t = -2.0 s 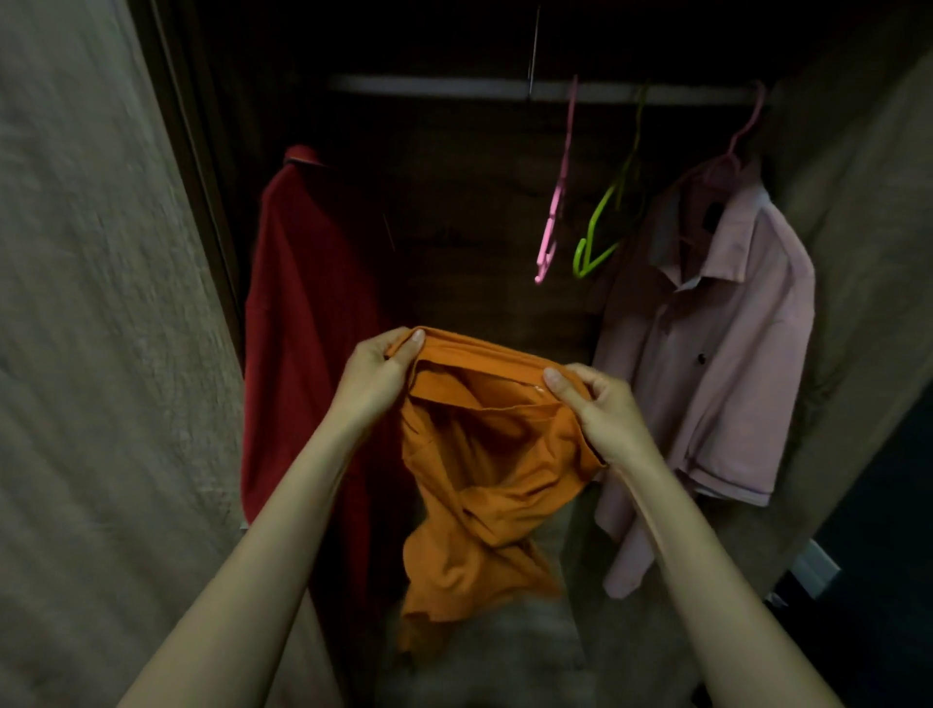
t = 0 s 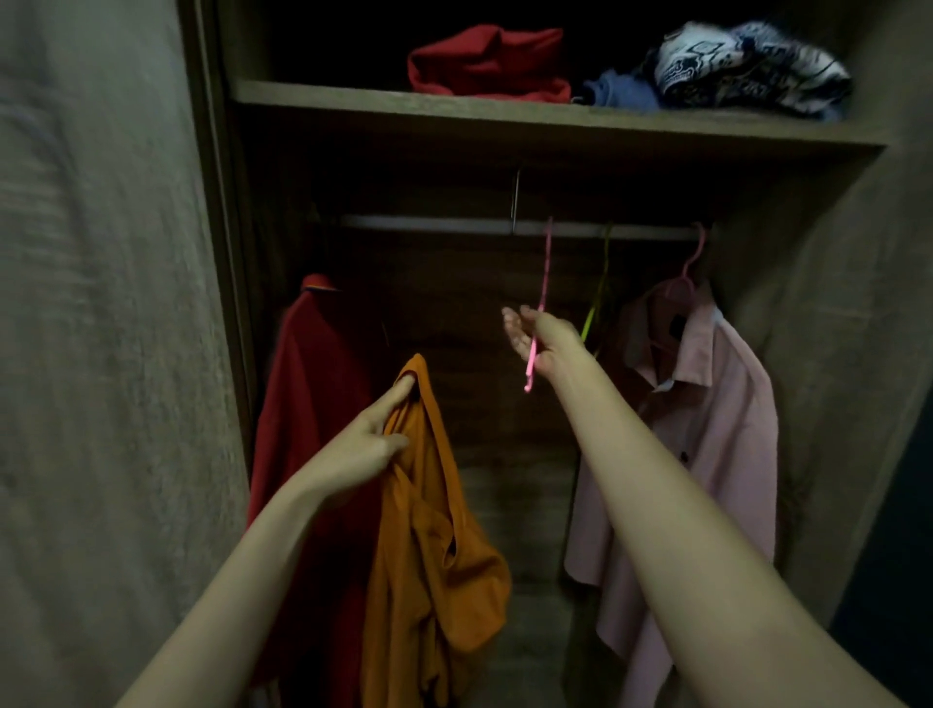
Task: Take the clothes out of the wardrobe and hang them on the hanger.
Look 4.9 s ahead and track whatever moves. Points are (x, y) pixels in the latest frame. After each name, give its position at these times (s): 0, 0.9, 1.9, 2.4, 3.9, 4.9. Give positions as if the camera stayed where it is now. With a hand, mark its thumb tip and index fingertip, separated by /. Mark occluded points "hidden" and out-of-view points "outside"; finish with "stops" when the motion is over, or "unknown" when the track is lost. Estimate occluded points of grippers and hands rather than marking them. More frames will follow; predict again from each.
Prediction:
orange T-shirt: (430, 547) (444, 621) (551, 660) (468, 624) (600, 650) (499, 508)
bright pink plastic hanger: (538, 321) (621, 505) (637, 501) (626, 397) (593, 390) (479, 312)
left hand: (407, 439)/(416, 368) (411, 480)/(427, 418) (539, 431)/(505, 407) (533, 362)/(523, 344) (458, 368)/(465, 374) (263, 343)/(160, 275)
right hand: (519, 314)/(512, 314) (660, 511)/(688, 552) (687, 500)/(760, 568) (528, 582)/(523, 514) (711, 407)/(695, 467) (508, 363)/(496, 375)

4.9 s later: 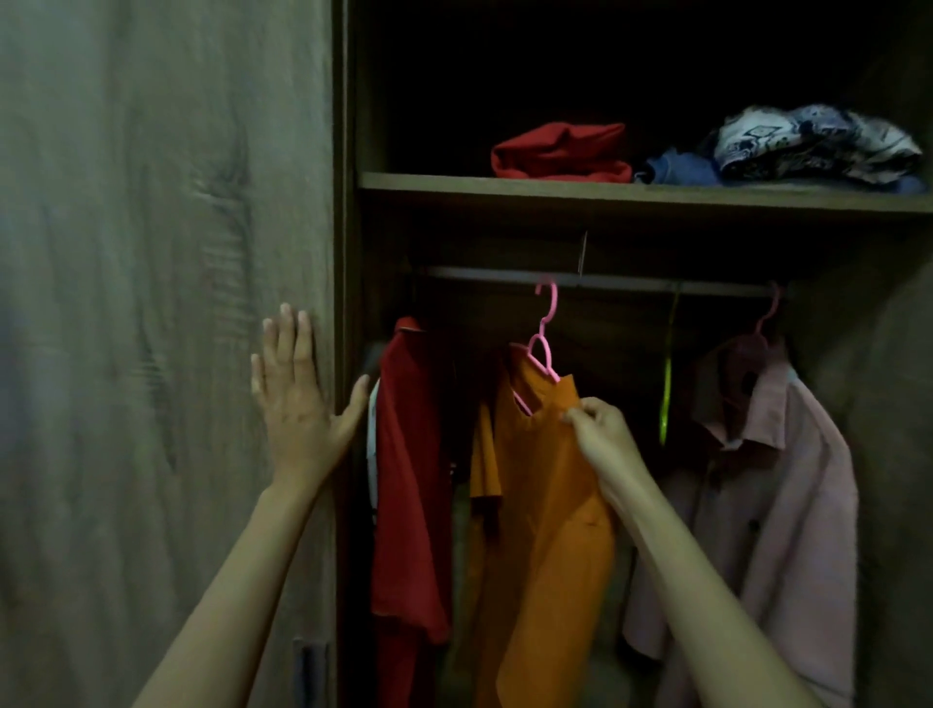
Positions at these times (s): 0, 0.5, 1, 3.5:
orange T-shirt: (547, 540) (511, 507) (504, 531) (555, 565)
bright pink plastic hanger: (539, 358) (518, 312) (518, 325) (541, 336)
red polo shirt with white trim: (561, 155) (561, 155) (561, 155) (625, 614)
left hand: (360, 372)/(295, 315) (353, 381)/(307, 327) (353, 382)/(309, 327) (620, 576)/(601, 556)
right hand: (564, 406)/(552, 415) (521, 348)/(514, 359) (512, 399)/(523, 373) (643, 584)/(646, 529)

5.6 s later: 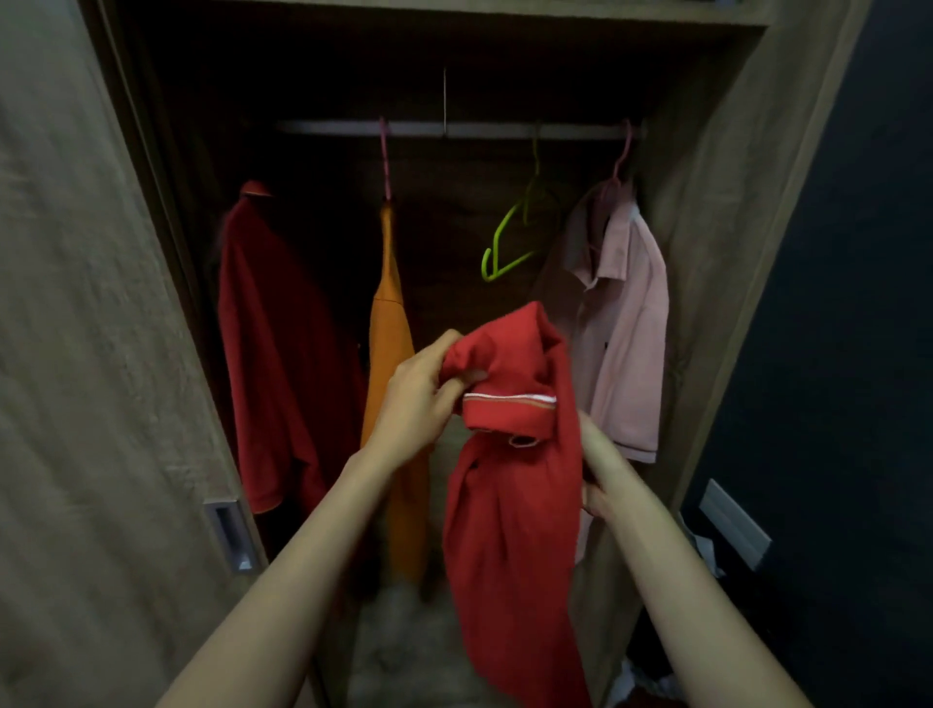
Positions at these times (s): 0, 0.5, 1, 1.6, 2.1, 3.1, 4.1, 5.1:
red polo shirt with white trim: (513, 482) (515, 472) (523, 458) (504, 471) (502, 492) (483, 478) (403, 420) (449, 483)
lime green plastic hanger: (510, 236) (510, 236) (510, 236) (510, 236) (510, 236) (510, 236) (511, 233) (601, 344)
left hand: (488, 371)/(470, 368) (472, 360)/(467, 360) (474, 344)/(491, 350) (485, 347)/(493, 349) (420, 349)/(436, 340) (368, 369)/(428, 312) (374, 320)/(399, 268) (410, 340)/(428, 299)
right hand: (542, 398)/(515, 419) (531, 376)/(528, 366) (570, 358)/(563, 358) (544, 308)/(521, 324) (551, 302)/(543, 341) (565, 272)/(547, 312) (502, 207)/(501, 210) (698, 379)/(640, 379)

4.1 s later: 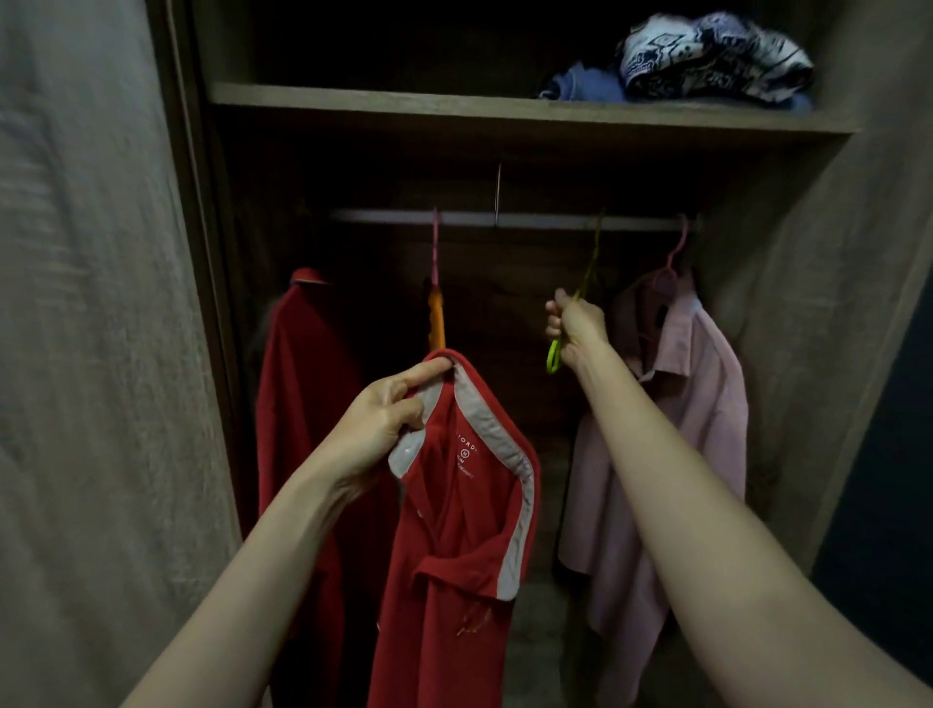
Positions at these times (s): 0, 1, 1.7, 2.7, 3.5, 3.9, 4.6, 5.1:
red polo shirt with white trim: (452, 547) (490, 613) (557, 637) (516, 673) (503, 665) (525, 681) (559, 691) outside
lime green plastic hanger: (566, 324) (732, 496) (695, 530) (641, 431) (538, 442) (553, 474) (593, 462) (645, 479)
left hand: (425, 426)/(453, 365) (459, 443)/(478, 395) (562, 485)/(615, 415) (540, 389)/(507, 400) (366, 417)/(423, 376) (377, 429)/(457, 397) (483, 435)/(482, 423) (507, 428)/(510, 425)
right hand: (555, 296)/(555, 300) (854, 546)/(765, 533) (821, 588)/(738, 573) (676, 574)/(686, 575) (741, 531)/(729, 530) (750, 519)/(731, 506) (669, 462)/(673, 466) (762, 519)/(748, 525)

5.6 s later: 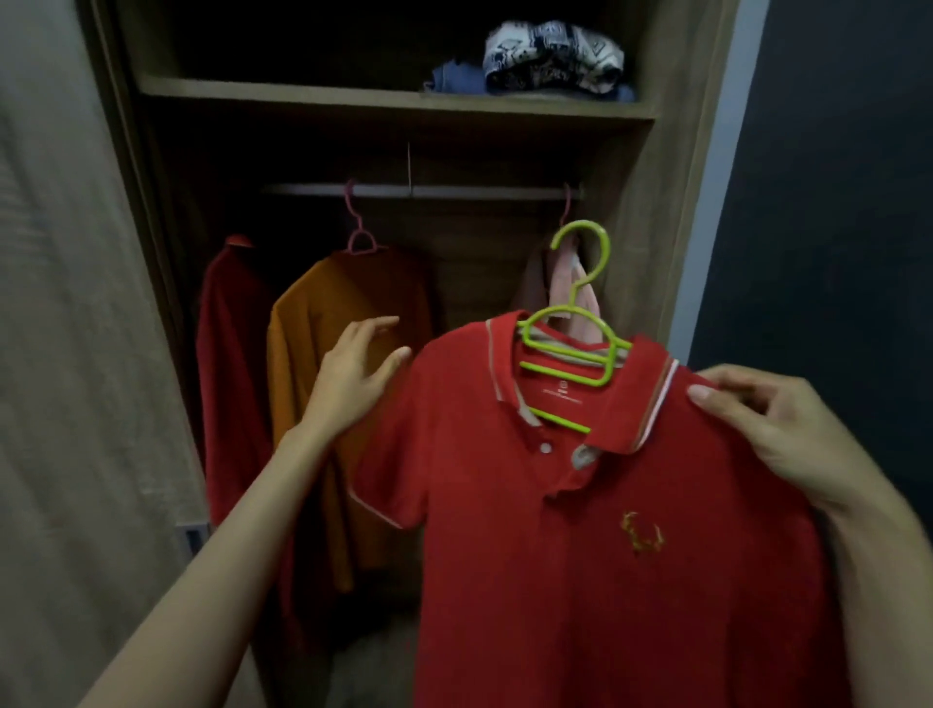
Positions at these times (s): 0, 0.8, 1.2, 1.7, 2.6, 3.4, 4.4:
red polo shirt with white trim: (598, 540) (433, 404) (430, 392) (426, 399) (394, 379) (394, 379) hidden
lime green plastic hanger: (569, 350) (426, 240) (420, 226) (409, 237) (385, 245) (385, 245) hidden
wooden sliding wardrobe door: (80, 380) (80, 380) (80, 380) (80, 380) outside outside (306, 419)
left hand: (407, 350)/(396, 321) (199, 319)/(124, 266) (191, 325)/(127, 271) (196, 325)/(132, 272) (153, 429)/(109, 377) (219, 443)/(191, 385) (396, 450)/(398, 398)
right hand: (690, 390)/(672, 396) (453, 279)/(453, 287) (440, 259)/(440, 269) (430, 301)/(449, 284) (198, 571)/(233, 564) (268, 567)/(286, 566) (515, 550)/(521, 558)

